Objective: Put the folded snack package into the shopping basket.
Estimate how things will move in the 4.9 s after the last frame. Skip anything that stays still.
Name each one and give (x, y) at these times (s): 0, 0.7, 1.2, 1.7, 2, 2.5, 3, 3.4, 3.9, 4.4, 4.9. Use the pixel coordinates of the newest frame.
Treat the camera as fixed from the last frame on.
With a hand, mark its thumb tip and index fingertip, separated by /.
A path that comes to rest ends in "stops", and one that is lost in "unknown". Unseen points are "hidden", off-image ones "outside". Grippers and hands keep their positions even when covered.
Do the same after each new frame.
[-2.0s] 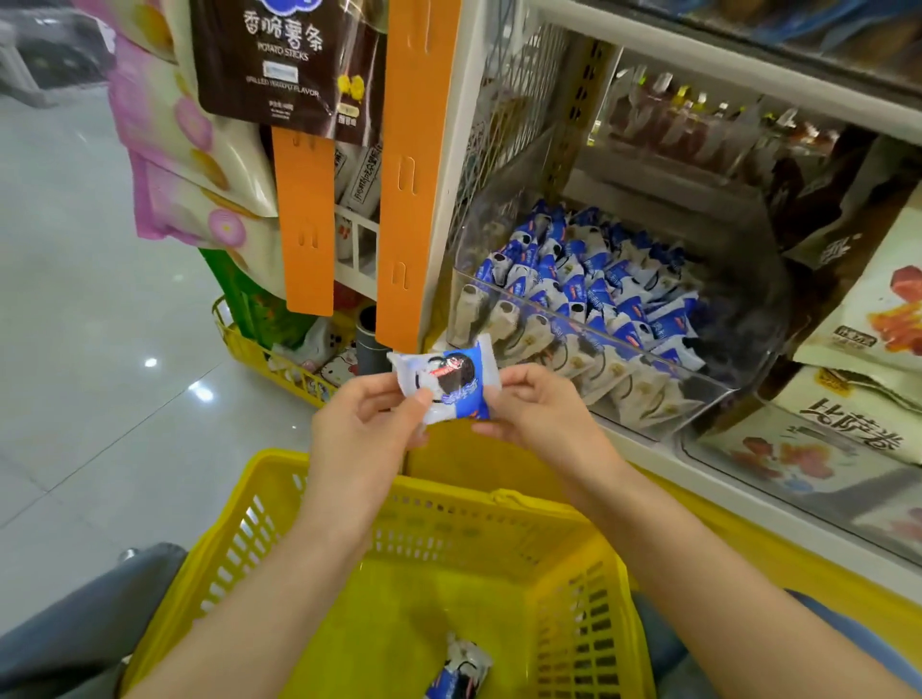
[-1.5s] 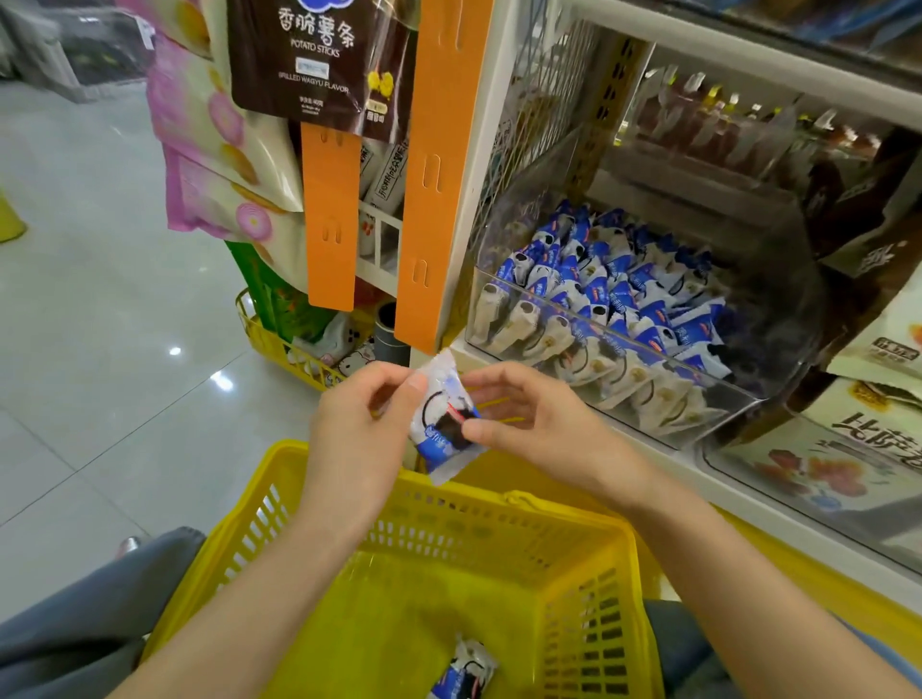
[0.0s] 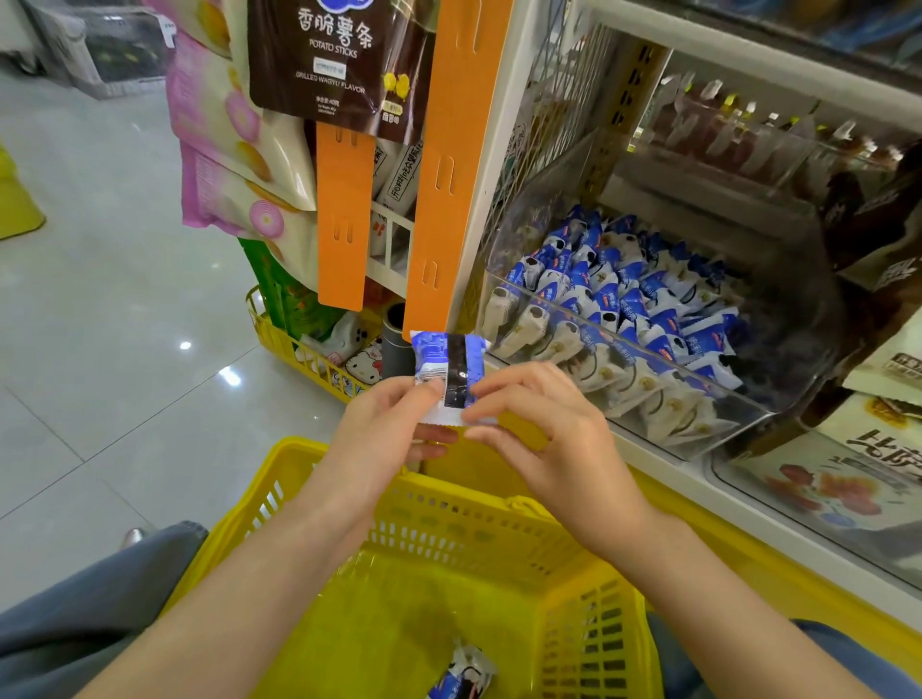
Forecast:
blue and white cookie packet: (449, 378) (476, 409) (459, 417) (510, 398) (555, 271) (575, 225) (569, 226) (539, 224) (598, 237) (713, 249) (688, 288)
blue and white cookie packet: hidden hidden hidden hidden hidden hidden hidden (646, 232) (582, 317) (561, 263) (567, 256)
left hand: (440, 374)/(460, 378) (487, 423)/(467, 395) (431, 394)/(460, 420) (537, 409)/(530, 378) (570, 269)/(573, 244) (584, 215)/(586, 208) (583, 217)/(582, 211) (584, 217)/(564, 211) (620, 307)/(612, 253) (582, 241)/(589, 229) (578, 227)/(581, 211)
right hand: (465, 424)/(462, 411) (482, 393)/(493, 396) (471, 398)/(471, 385) (535, 353)/(535, 369) (646, 214)/(620, 228) (705, 294)/(709, 299) (710, 274)/(701, 286) (703, 167)/(688, 166) (640, 219)/(630, 220) (746, 189)/(745, 214) (698, 266)/(698, 284)

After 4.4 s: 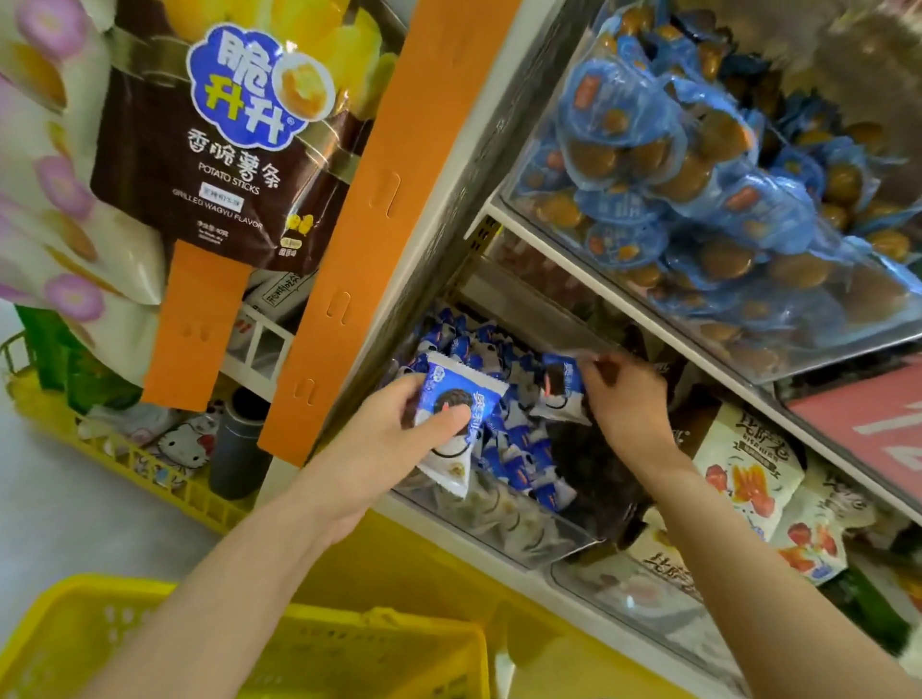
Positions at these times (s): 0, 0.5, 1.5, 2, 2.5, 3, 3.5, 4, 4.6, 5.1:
blue and white cookie packet: (560, 389) (535, 402) (538, 391) hidden hidden hidden hidden hidden hidden hidden
blue and white cookie packet: (454, 422) (457, 410) (455, 415) (456, 419) (450, 450) (398, 527) (416, 460) (402, 528) (403, 464) (406, 457)
left hand: (474, 407)/(478, 391) (470, 388)/(471, 368) (465, 395)/(465, 379) (465, 398)/(463, 375) (469, 436)/(459, 400) (419, 455)/(421, 489) (366, 443)/(378, 443) (393, 461)/(402, 485) (355, 429)/(411, 493) (383, 456)/(398, 435)
right hand: (585, 350)/(582, 364) (544, 386)/(542, 399) (526, 387)/(541, 395) (520, 383)/(523, 404) (474, 392)/(456, 413) (406, 489)/(413, 487) (434, 483)/(432, 472) (409, 487)/(409, 476) (418, 474)/(411, 459) (456, 446)/(465, 407)

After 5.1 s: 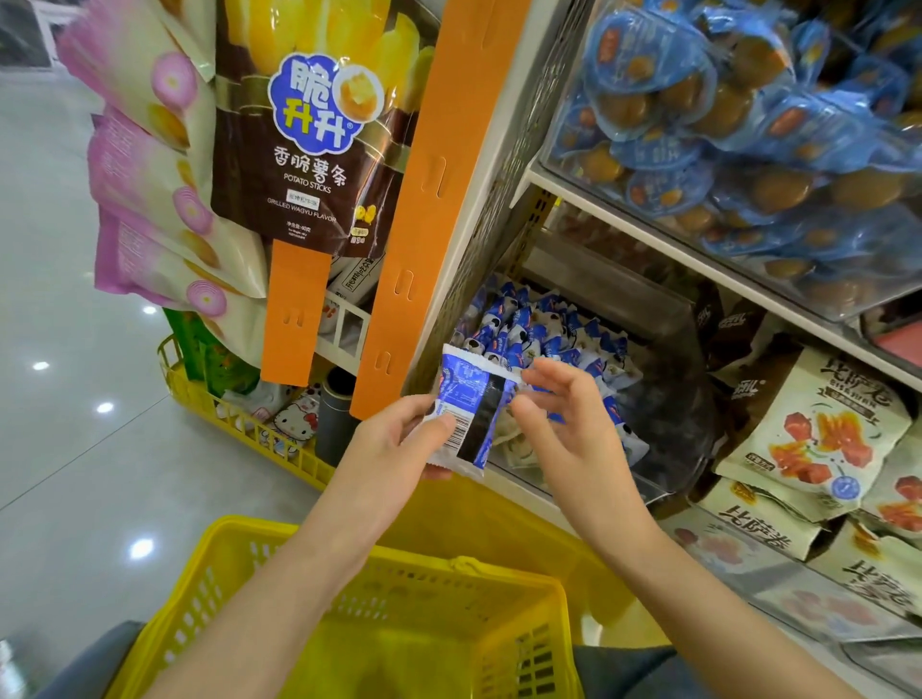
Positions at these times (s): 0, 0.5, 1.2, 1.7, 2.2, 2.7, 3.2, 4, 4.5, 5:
blue and white cookie packet: (470, 411) (460, 433) (459, 438) (518, 414) (633, 359) (619, 368) hidden hidden hidden hidden
blue and white cookie packet: hidden hidden hidden hidden hidden hidden hidden (539, 310) (470, 499) (437, 517)
left hand: (450, 410)/(462, 393) (474, 435)/(465, 402) (476, 425)/(472, 404) (505, 412)/(506, 381) (519, 393)/(522, 391) (511, 388)/(523, 387) (489, 421)/(500, 407) (504, 389)/(515, 383) (441, 443)/(457, 448) (407, 464)/(418, 471)
right hand: (511, 396)/(519, 363) (474, 418)/(478, 433) (466, 439)/(478, 376) (521, 419)/(518, 404) (631, 354)/(645, 341) (614, 375)/(616, 378) (509, 283)/(506, 289) (556, 281)/(554, 282) (465, 436)/(466, 453) (436, 466)/(434, 478)

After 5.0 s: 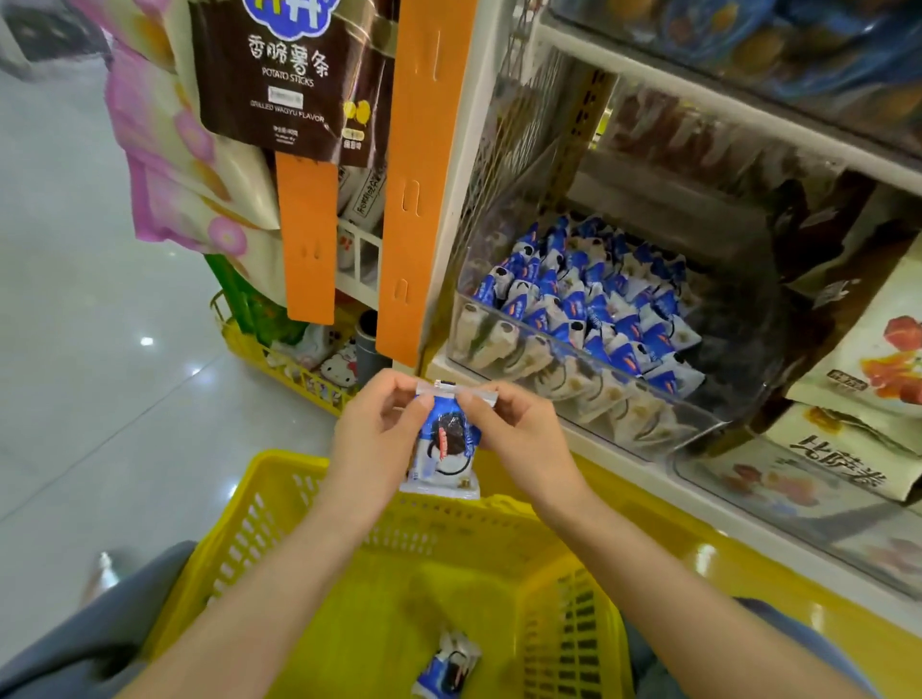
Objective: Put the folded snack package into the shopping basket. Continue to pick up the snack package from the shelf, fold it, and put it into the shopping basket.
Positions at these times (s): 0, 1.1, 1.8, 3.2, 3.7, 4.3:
blue and white cookie packet: (447, 440) (535, 535) (486, 610) (421, 633) stops
left hand: (424, 392)/(433, 397) (524, 511)/(531, 515) (476, 593)/(476, 600) (477, 514)/(471, 489) (538, 304)/(544, 279) (509, 318)/(508, 330)
right hand: (455, 395)/(451, 404) (532, 471)/(525, 474) (608, 576)/(601, 569) (596, 572)/(594, 537) (584, 231)/(573, 226) (541, 217)/(553, 232)

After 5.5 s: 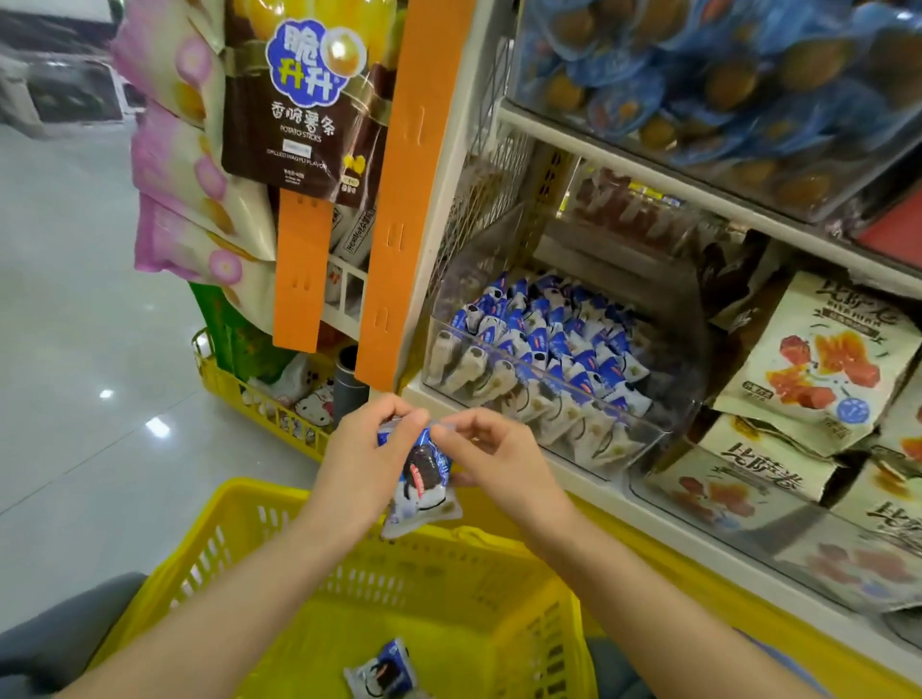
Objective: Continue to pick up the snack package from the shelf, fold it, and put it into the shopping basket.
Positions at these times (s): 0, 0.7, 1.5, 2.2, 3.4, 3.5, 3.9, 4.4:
blue and white cookie packet: (419, 480) (410, 485) (431, 428) (439, 476) (426, 456) (421, 456) (434, 457) (421, 459)
left hand: (423, 406)/(424, 435) (417, 425)/(425, 440) (392, 415)/(400, 415) (418, 432)/(432, 442) (435, 447)/(425, 420) (440, 449)/(425, 422) (434, 435)/(427, 419) (400, 433)/(417, 420)
right hand: (426, 431)/(429, 434) (419, 450)/(417, 453) (455, 415)/(440, 418) (428, 431)/(428, 435) (441, 425)/(436, 432) (432, 431)/(426, 429) (438, 425)/(432, 421) (418, 439)/(424, 421)

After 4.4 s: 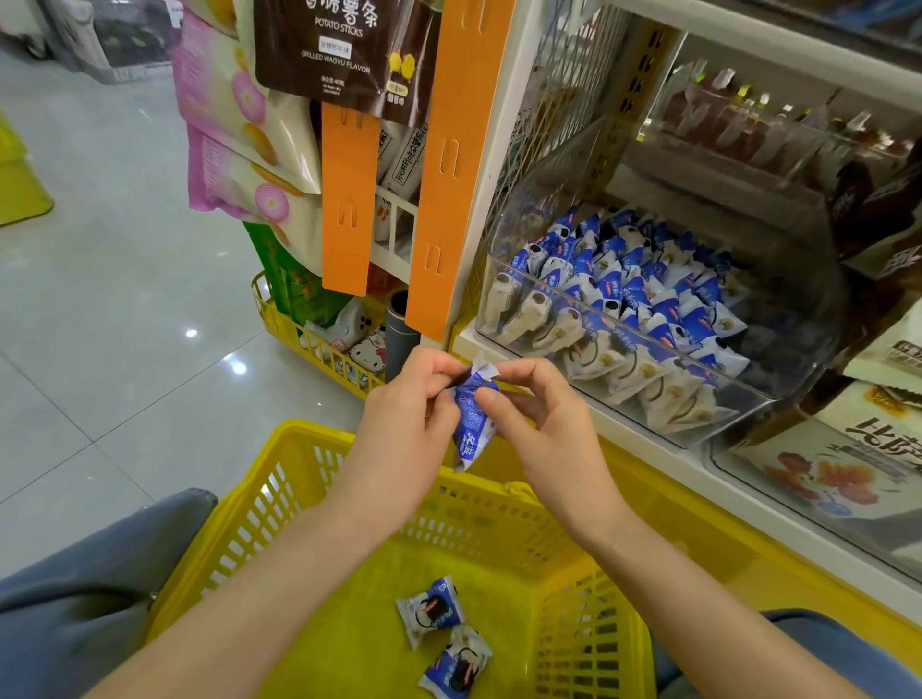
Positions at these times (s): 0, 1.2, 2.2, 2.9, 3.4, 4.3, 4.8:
blue and white cookie packet: (474, 414) (638, 167) hidden hidden hidden hidden hidden
blue and white cookie packet: hidden hidden hidden (649, 201) (543, 330) (481, 431) (470, 398)
left hand: (452, 384)/(470, 372) (568, 270)/(562, 279) (559, 276)/(554, 298) (559, 278)/(553, 300) (497, 279)/(515, 275) (484, 368)/(495, 376) (445, 355)/(459, 368)
right hand: (471, 392)/(479, 373) (640, 154)/(646, 174) (623, 170)/(625, 202) (660, 175)/(662, 177) (569, 323)/(572, 322) (501, 376)/(500, 384) (490, 419)/(511, 370)

